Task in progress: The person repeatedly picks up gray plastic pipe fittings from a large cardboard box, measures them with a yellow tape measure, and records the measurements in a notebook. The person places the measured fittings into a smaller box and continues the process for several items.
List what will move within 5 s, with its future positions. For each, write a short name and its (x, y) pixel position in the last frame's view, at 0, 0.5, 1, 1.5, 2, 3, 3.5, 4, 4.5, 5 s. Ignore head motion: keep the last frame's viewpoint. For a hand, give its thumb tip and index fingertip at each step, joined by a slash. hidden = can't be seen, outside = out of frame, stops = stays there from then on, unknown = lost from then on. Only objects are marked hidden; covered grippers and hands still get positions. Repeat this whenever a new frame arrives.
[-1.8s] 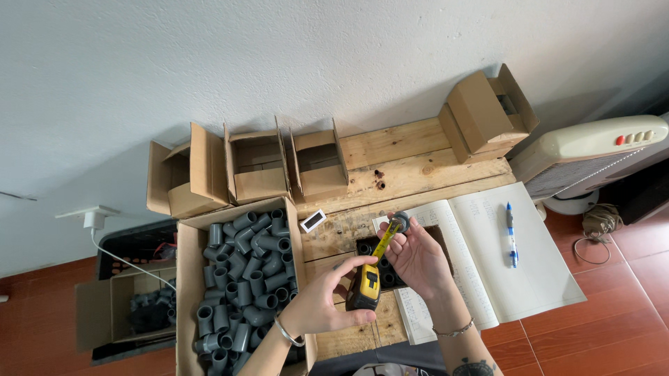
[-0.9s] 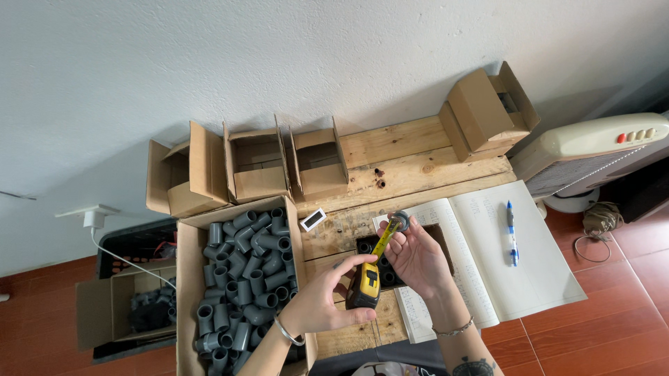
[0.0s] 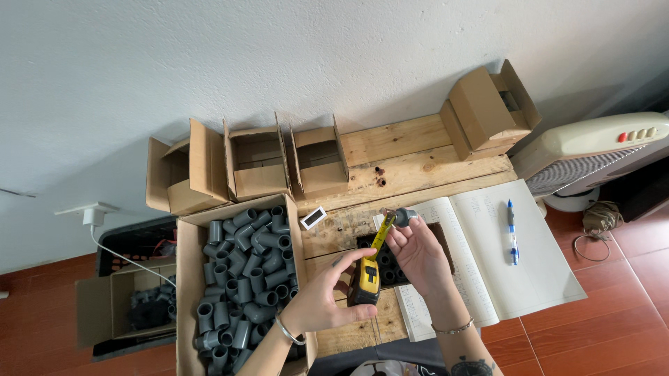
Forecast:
yellow and black tape measure: (365, 281) (366, 281) (366, 281) (366, 281) (365, 280) (366, 280) (366, 281) (366, 280) (366, 280) (341, 261)
gray plastic pipe fitting: (405, 217) (404, 222) (404, 223) (404, 224) (403, 223) (401, 223) (401, 222) (400, 223) (400, 223) (419, 222)
left hand: (377, 310)/(377, 252) (380, 309)/(379, 251) (379, 308)/(378, 251) (377, 308)/(377, 251) (377, 308)/(376, 250) (377, 309)/(378, 252) (378, 309)/(378, 252) (378, 308)/(378, 251) (378, 308)/(378, 251) (359, 271)/(339, 236)
right hand: (412, 220)/(401, 217) (398, 232)/(401, 212) (397, 233)/(401, 214) (397, 234)/(402, 214) (397, 233)/(401, 214) (394, 235)/(404, 217) (394, 235)/(403, 218) (394, 236)/(404, 219) (393, 235)/(402, 218) (416, 234)/(421, 214)

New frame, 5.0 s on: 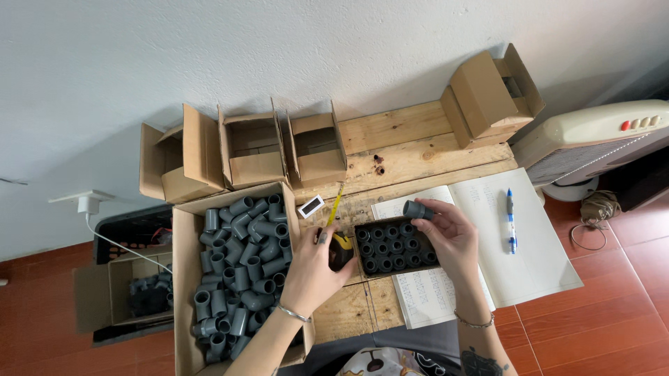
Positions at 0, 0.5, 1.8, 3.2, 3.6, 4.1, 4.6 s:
yellow and black tape measure: (339, 250) (347, 280) (345, 288) (345, 288) (345, 288) (345, 288) hidden
gray plastic pipe fitting: (418, 211) (411, 228) (433, 239) stops
left hand: (357, 260)/(337, 225) (359, 286)/(335, 264) (415, 255)/(412, 248) (412, 255)/(407, 249) (413, 254)/(406, 250) (394, 231)/(395, 230) (381, 243)/(385, 238)
right hand: (415, 223)/(420, 202) (418, 240)/(415, 219) (430, 248)/(434, 238) (432, 251)/(432, 245) (430, 252)/(435, 245) (488, 209)/(486, 193) (520, 223)/(510, 206)

